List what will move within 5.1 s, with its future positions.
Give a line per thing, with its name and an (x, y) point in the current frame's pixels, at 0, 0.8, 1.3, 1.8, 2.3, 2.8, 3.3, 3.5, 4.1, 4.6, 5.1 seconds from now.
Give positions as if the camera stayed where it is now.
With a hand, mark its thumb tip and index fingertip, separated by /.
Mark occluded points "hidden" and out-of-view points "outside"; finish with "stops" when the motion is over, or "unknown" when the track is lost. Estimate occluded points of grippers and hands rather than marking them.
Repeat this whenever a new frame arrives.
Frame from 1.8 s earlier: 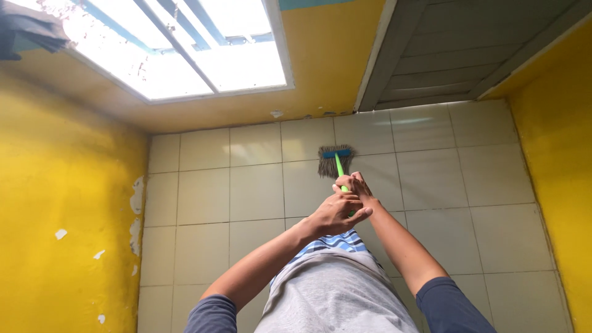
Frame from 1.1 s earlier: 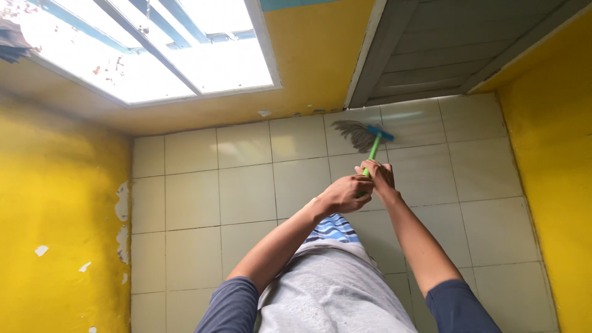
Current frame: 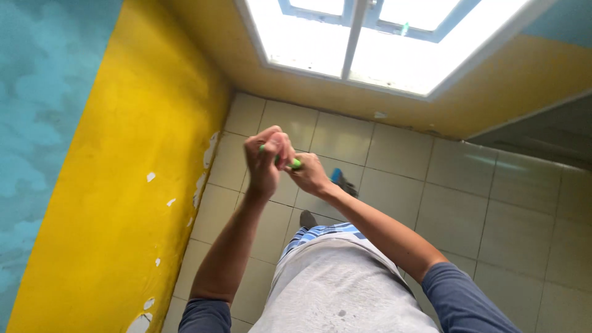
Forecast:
string mop with green handle and blue head: (336, 177) (275, 119) (367, 138) (424, 167) (517, 225) (439, 220) (260, 168) (208, 164) (272, 192) (436, 282) (418, 319)
left hand: (275, 136)/(278, 158) (307, 185)/(302, 182) (379, 204)/(373, 201) (440, 194)/(427, 192) (478, 216)/(472, 214) (400, 190)/(398, 196) (229, 178)/(235, 181) (205, 192)/(210, 194) (279, 241)/(274, 243) outside outside
right hand: (283, 166)/(286, 166) (289, 167)/(288, 164) (352, 180)/(354, 178) (385, 189)/(390, 186) (452, 202)/(454, 215) (376, 205)/(400, 194) (241, 190)/(242, 177) (218, 199)/(217, 193) (275, 212)/(274, 210) (398, 283)/(402, 291) (365, 312)/(373, 304)

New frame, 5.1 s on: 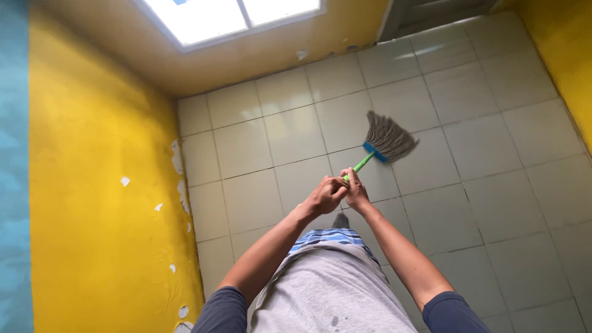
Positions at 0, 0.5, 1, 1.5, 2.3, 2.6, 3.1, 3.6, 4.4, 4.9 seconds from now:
string mop with green handle and blue head: (374, 153) (237, 191) (176, 236) (304, 209) (415, 223) (329, 233) (202, 268) (267, 274) (465, 283) (367, 307)
left hand: (344, 189)/(344, 191) (226, 228)/(224, 239) (208, 272)/(208, 277) (339, 262)/(337, 259) (389, 265)/(391, 264) (322, 274)/(324, 272) (227, 307)/(231, 313) outside (454, 331)/(450, 327) outside
right hand: (341, 184)/(344, 173) (232, 222)/(230, 210) (217, 254)/(211, 252) (317, 227)/(318, 222) (376, 239)/(380, 232) (310, 255)/(307, 246) (231, 292)/(233, 286) (293, 288)/(293, 285) (425, 289)/(426, 286) (345, 317)/(347, 308)

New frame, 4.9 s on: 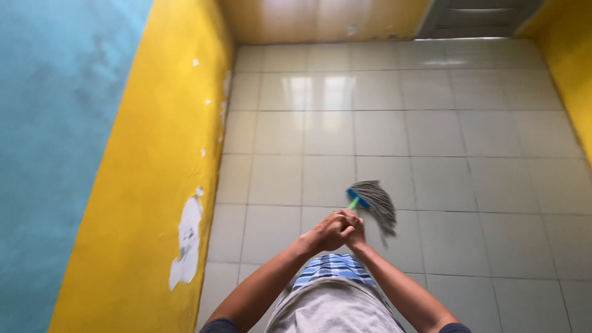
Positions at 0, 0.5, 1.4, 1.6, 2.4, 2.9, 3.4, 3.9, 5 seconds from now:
string mop with green handle and blue head: (357, 199) (227, 209) (380, 231) (422, 232) (342, 251) (238, 283) (312, 315) (461, 329) outside
left hand: (352, 230)/(356, 226) (252, 232)/(257, 241) (424, 292)/(423, 289) (438, 294)/(435, 295) (342, 290)/(339, 293) (291, 320)/(291, 327) outside outside outside
right hand: (335, 218)/(338, 213) (240, 235)/(246, 232) (378, 259)/(378, 257) (404, 261)/(409, 262) (323, 271)/(327, 272) (265, 308)/(270, 301) (337, 326)/(332, 326) outside outside

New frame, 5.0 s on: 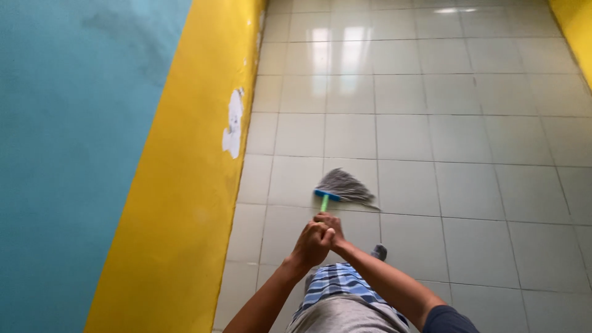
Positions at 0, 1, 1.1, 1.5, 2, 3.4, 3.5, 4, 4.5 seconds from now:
string mop with green handle and blue head: (327, 196) (385, 244) (412, 247) (481, 254) (457, 267) (381, 317) (405, 314) (507, 328) outside
left hand: (330, 231)/(326, 238) (457, 296)/(438, 303) (482, 295)/(468, 295) (495, 296)/(482, 293) (448, 295)/(438, 292) outside outside outside outside
right hand: (312, 224)/(317, 224) (393, 268)/(391, 266) (408, 267)/(408, 266) (445, 270)/(450, 274) (410, 271)/(413, 269) (384, 329)/(382, 325) (405, 325)/(403, 321) outside outside

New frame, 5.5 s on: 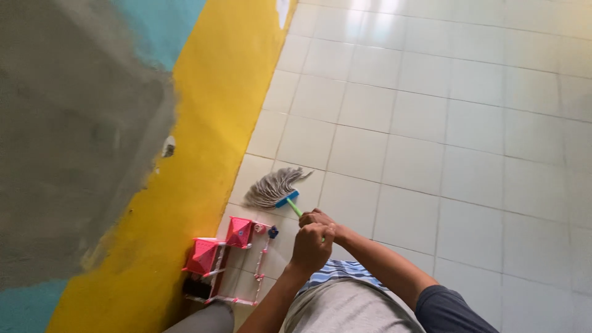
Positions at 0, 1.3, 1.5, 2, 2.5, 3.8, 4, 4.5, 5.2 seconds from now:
string mop with green handle and blue head: (288, 199) (402, 240) (361, 232) (352, 239) (421, 230) (452, 107) (454, 92) (465, 41) outside
left hand: (331, 226)/(328, 237) (383, 267)/(372, 273) (353, 264)/(344, 274) (370, 263)/(362, 272) (455, 253)/(441, 251) (471, 165)/(467, 160) (471, 149)/(466, 148) (471, 91)/(470, 95) (491, 8)/(487, 14)
right hand: (304, 232)/(302, 228) (361, 254)/(364, 254) (331, 259)/(337, 255) (336, 259)/(337, 256) (397, 247)/(400, 243) (434, 156)/(435, 152) (436, 148)/(434, 146) (438, 95)/(440, 93) (453, 28)/(454, 28)

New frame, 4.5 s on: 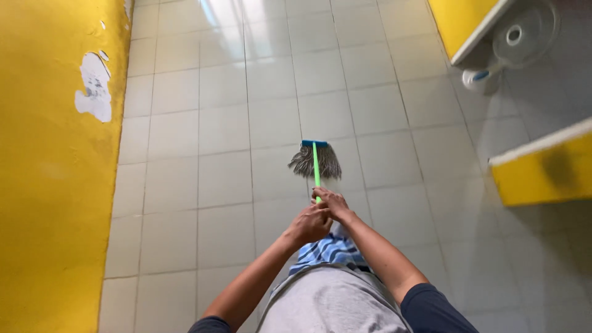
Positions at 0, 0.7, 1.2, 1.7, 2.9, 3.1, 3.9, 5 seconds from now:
string mop with green handle and blue head: (314, 145) (308, 68) (281, 29) outside outside outside outside outside
left hand: (329, 218)/(333, 217) (323, 112)/(325, 115) (304, 65)/(302, 73) (297, 22)/(296, 30) outside outside outside outside
right hand: (313, 201)/(316, 197) (308, 117)/(310, 116) (289, 77)/(291, 74) (285, 41)/(287, 42) outside outside outside outside

